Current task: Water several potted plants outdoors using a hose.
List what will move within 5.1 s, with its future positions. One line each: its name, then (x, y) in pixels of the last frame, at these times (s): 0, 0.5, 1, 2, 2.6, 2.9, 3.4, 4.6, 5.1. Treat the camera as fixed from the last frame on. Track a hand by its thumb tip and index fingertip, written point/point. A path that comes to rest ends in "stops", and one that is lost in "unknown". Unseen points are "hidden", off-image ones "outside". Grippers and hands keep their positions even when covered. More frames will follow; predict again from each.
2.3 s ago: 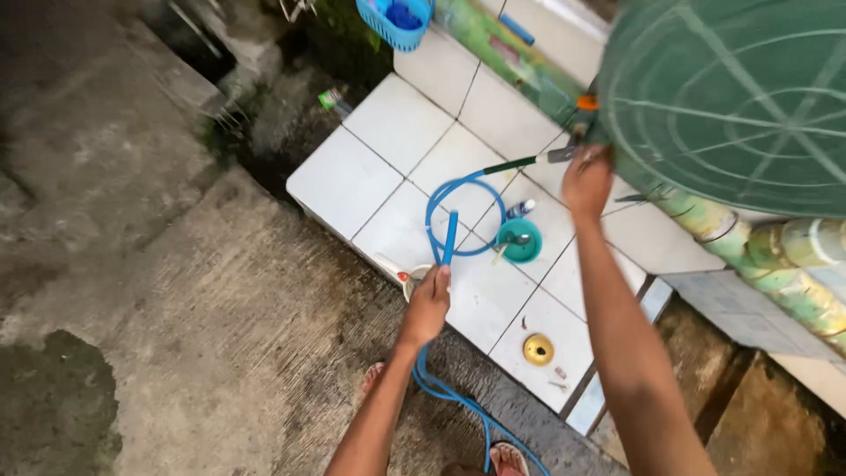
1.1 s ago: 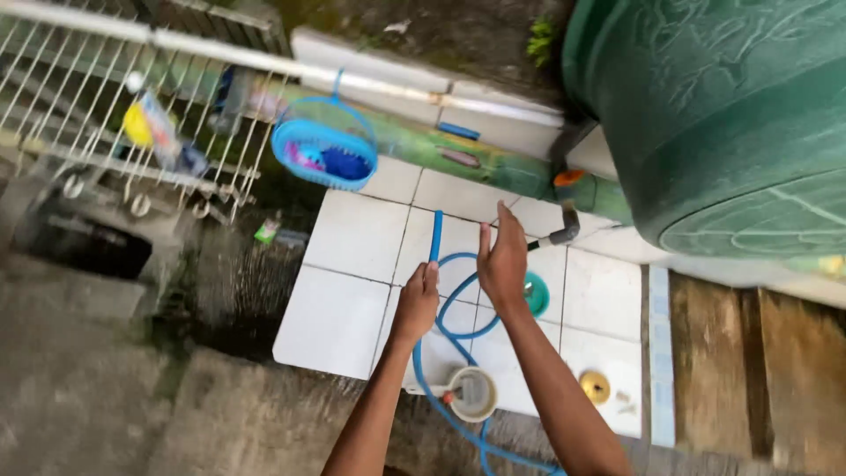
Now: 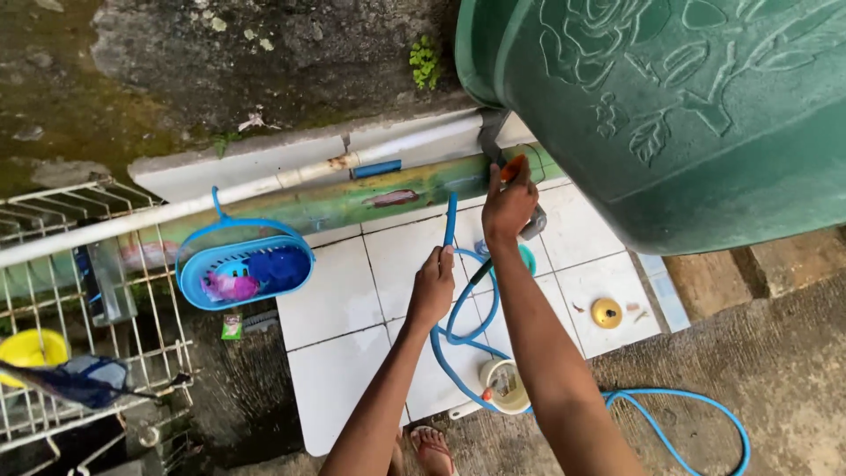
blue garden hose: (449, 229) (452, 225) (457, 226) (451, 232) (455, 233) (458, 233) (458, 240) (531, 339) (608, 396)
left hand: (448, 247)/(452, 265) (448, 245)/(452, 260) (453, 247)/(457, 262) (447, 251)/(452, 271) (450, 251)/(453, 273) (452, 251)/(454, 273) (454, 259)/(457, 276) (518, 371)/(522, 373) (600, 429)/(591, 419)
right hand: (494, 166)/(524, 155) (511, 164)/(524, 146) (511, 169)/(502, 145) (536, 176)/(527, 155) (515, 177)/(520, 157) (501, 180)/(512, 160) (465, 243)/(473, 219) (535, 371)/(506, 357) (609, 432)/(582, 417)

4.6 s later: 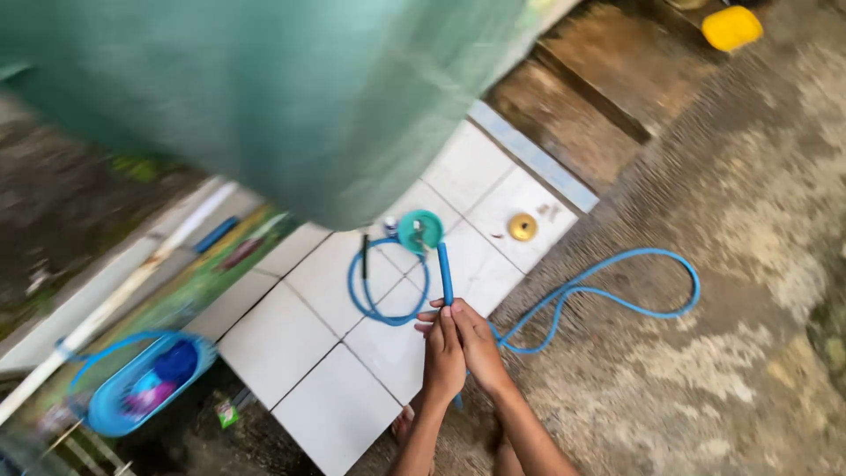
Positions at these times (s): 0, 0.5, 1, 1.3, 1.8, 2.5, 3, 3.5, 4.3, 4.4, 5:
blue garden hose: (447, 280) (533, 285) (626, 244) (664, 204) (782, 82) outside outside outside outside stops
left hand: (448, 312)/(462, 310) (538, 316)/(539, 310) (624, 276)/(616, 279) (665, 233)/(654, 240) (786, 111)/(768, 123) outside outside outside outside outside outside
right hand: (458, 305)/(434, 308) (546, 313)/(524, 315) (654, 267)/(621, 274) (692, 217)/(661, 224) (815, 92)/(778, 107) outside outside outside outside stops

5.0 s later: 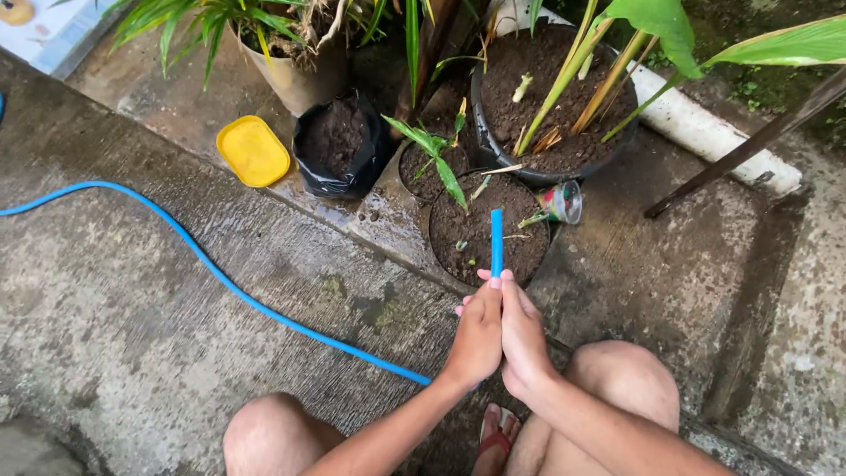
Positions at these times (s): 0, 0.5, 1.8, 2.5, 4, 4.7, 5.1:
left hand: (494, 285)/(510, 301) (498, 286)/(514, 298) (500, 283)/(517, 293) (502, 280)/(519, 289) (494, 273)/(512, 281) (490, 272)/(507, 282) (489, 271)/(507, 275)

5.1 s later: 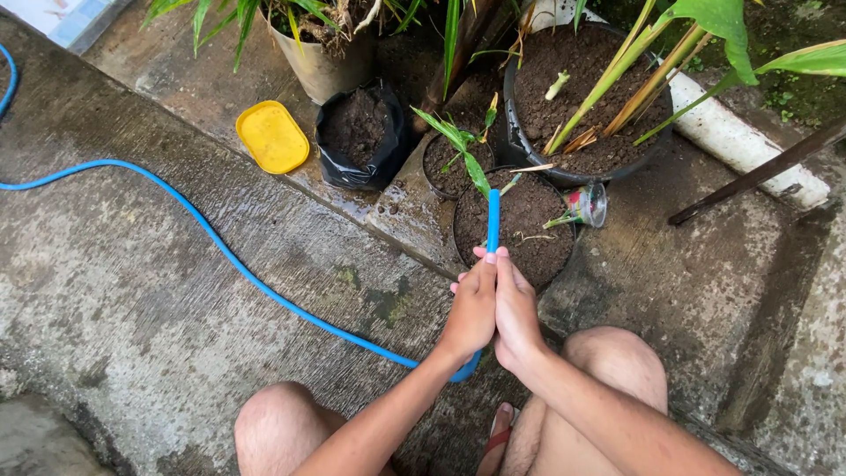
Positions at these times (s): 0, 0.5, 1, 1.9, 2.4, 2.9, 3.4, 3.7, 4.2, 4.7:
blue garden hose: (493, 225) (497, 225) (497, 226) (482, 221) (462, 215) (463, 214) (486, 229) stops
left hand: (490, 261)/(508, 268) (492, 262)/(510, 282) (494, 261)/(510, 271) (480, 257)/(497, 272) (459, 248)/(479, 260) (461, 247)/(480, 255) (472, 257)/(485, 280) (472, 262)/(483, 286) (480, 261)/(491, 289) (478, 267)/(492, 283)
right hand: (504, 254)/(474, 252) (506, 254)/(476, 252) (507, 255)/(477, 253) (492, 248)/(463, 248) (473, 240)/(445, 241) (474, 241)/(446, 241) (488, 254)/(459, 252) (488, 257)/(459, 257) (495, 259)/(465, 259) (493, 263)/(466, 263)

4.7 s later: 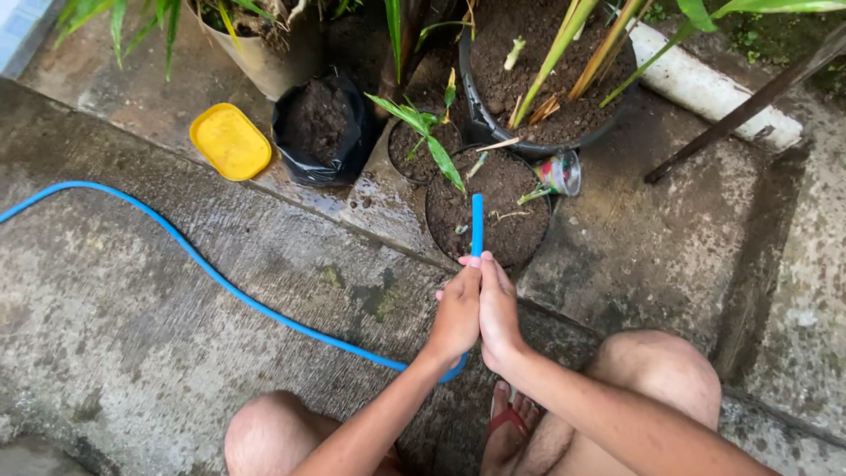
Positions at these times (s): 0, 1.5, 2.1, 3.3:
blue garden hose: (477, 230) (470, 227) (461, 207) (454, 203)
left hand: (475, 266)/(493, 277) (469, 263)/(487, 279) (460, 240)/(477, 254) (456, 236)/(473, 253)
right hand: (488, 259)/(461, 264) (481, 251)/(456, 262) (476, 232)/(449, 241) (470, 229)/(441, 236)

